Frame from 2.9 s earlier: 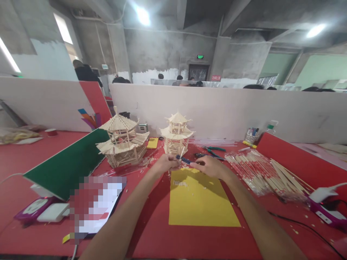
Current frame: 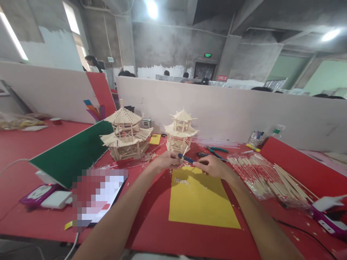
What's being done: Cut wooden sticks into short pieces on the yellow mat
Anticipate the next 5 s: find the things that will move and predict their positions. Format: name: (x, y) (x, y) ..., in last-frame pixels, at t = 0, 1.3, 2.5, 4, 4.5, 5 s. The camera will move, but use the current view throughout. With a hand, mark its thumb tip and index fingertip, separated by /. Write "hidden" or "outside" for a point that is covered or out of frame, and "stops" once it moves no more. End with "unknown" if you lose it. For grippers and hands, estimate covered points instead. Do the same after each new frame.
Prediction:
dark blue cutting pliers: (189, 160) (188, 160) (188, 161) (201, 152) (208, 150) (207, 150)
thin wooden stick: (184, 154) (184, 153) (183, 153) (187, 159) (192, 154) (192, 156)
left hand: (185, 163)/(182, 164) (183, 164)/(180, 163) (180, 164)/(187, 158) (189, 168)/(191, 167) (184, 167)/(184, 159) (177, 175)/(177, 173)
right hand: (194, 164)/(198, 171) (192, 165)/(202, 171) (190, 165)/(197, 171) (190, 157)/(191, 159) (196, 154)/(199, 153) (195, 155)/(198, 154)

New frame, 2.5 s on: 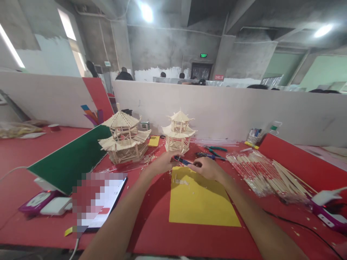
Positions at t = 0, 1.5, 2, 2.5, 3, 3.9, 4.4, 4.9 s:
dark blue cutting pliers: (187, 162) (199, 152) (206, 150) (205, 150) (205, 150) (201, 152) (199, 153) (197, 153)
thin wooden stick: (182, 154) (186, 160) (191, 155) (190, 156) (190, 156) (189, 160) (187, 161) (186, 161)
left hand: (179, 165)/(185, 158) (188, 169)/(190, 168) (183, 168)/(183, 160) (177, 176)/(177, 174) (176, 170)/(175, 170) (174, 168)/(176, 167) (174, 167)/(178, 167) (182, 163)/(182, 162)
right hand: (189, 166)/(196, 172) (189, 158)/(190, 159) (195, 154)/(198, 153) (194, 155)/(197, 154) (194, 155)/(196, 154) (192, 157)/(194, 156) (191, 159)/(193, 159) (189, 161)/(193, 159)

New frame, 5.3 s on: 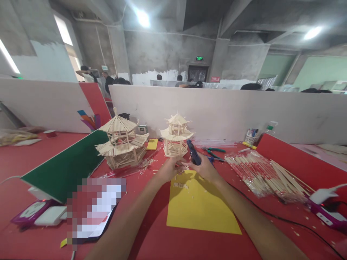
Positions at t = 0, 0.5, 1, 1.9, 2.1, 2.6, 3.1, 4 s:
dark blue cutting pliers: (194, 155) (199, 152) (202, 152) (203, 154) (202, 154) (202, 152) (197, 153) (197, 152)
left hand: (185, 169)/(187, 166) (188, 164)/(187, 164) (190, 162)/(188, 162) (188, 163)/(192, 161) (188, 163)/(192, 162) (187, 163)/(187, 162) (190, 165)/(187, 168) (190, 166)/(187, 168)

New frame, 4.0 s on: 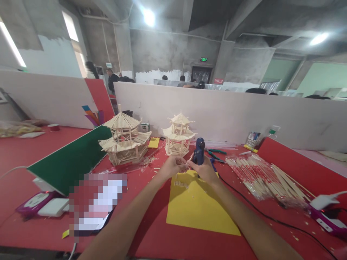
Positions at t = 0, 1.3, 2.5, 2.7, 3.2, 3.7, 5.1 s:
dark blue cutting pliers: (199, 152) (190, 159) (188, 162) (188, 162) (188, 163) (190, 160) (186, 165)
thin wooden stick: (184, 163) (179, 153) (183, 156) (183, 156) (183, 157) (184, 157) hidden
left hand: (191, 166)/(188, 168) (183, 158)/(178, 159) (184, 163)/(181, 165) (183, 164)/(180, 166) (183, 165)/(180, 166) (181, 167)/(178, 170) (177, 167)/(185, 162)
right hand: (189, 161)/(191, 162) (191, 163)/(196, 167) (189, 167)/(196, 172) (189, 166)/(196, 172) (188, 167)/(196, 174) (190, 164)/(198, 170) (185, 169)/(192, 173)

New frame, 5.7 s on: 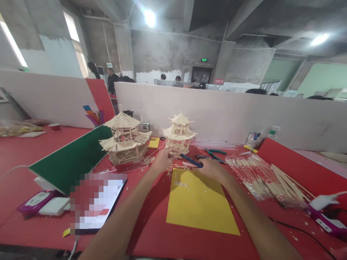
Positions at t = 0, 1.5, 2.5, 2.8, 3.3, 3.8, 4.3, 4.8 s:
dark blue cutting pliers: (191, 161) (195, 157) (193, 158) (193, 158) (195, 157) (196, 156) (198, 155) (203, 153)
thin wooden stick: (179, 155) (186, 166) (185, 165) (184, 163) (184, 163) stops
left hand: (176, 157)/(180, 153) (186, 172)/(185, 172) (189, 169)/(184, 164) (188, 165)/(186, 163) (189, 165)/(184, 162) (189, 163)/(188, 163) stops
right hand: (192, 169)/(198, 169) (187, 168)/(188, 165) (187, 167)/(188, 163) (186, 166)/(189, 163) (186, 164)/(188, 163) (187, 162)/(189, 160) (189, 161)/(190, 158) (191, 158)/(193, 157)

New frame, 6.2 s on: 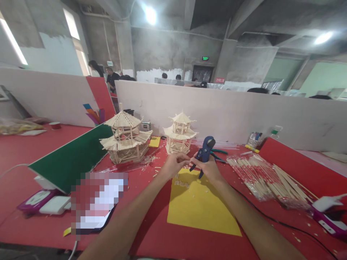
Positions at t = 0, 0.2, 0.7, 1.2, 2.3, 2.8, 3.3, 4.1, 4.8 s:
dark blue cutting pliers: (204, 153) (197, 156) (194, 158) (196, 156) (198, 154) (191, 159) (189, 161) stops
thin wooden stick: (187, 161) (185, 164) (184, 165) (185, 164) (181, 159) (180, 156) (182, 158) stops
left hand: (192, 163)/(190, 162) (190, 165)/(188, 166) (192, 166)/(188, 169) (191, 167)/(188, 168) (188, 164)/(184, 162) (184, 161)/(181, 161) (185, 163)/(182, 164) (183, 165)/(181, 165) (183, 167)/(181, 167)
right hand: (192, 158)/(194, 158) (190, 161)/(192, 162) (189, 162)/(191, 164) (190, 162)/(191, 160) (196, 153)/(195, 160) (193, 163)/(194, 168) (191, 164)/(195, 171) (190, 166)/(193, 171) (189, 167)/(192, 170)

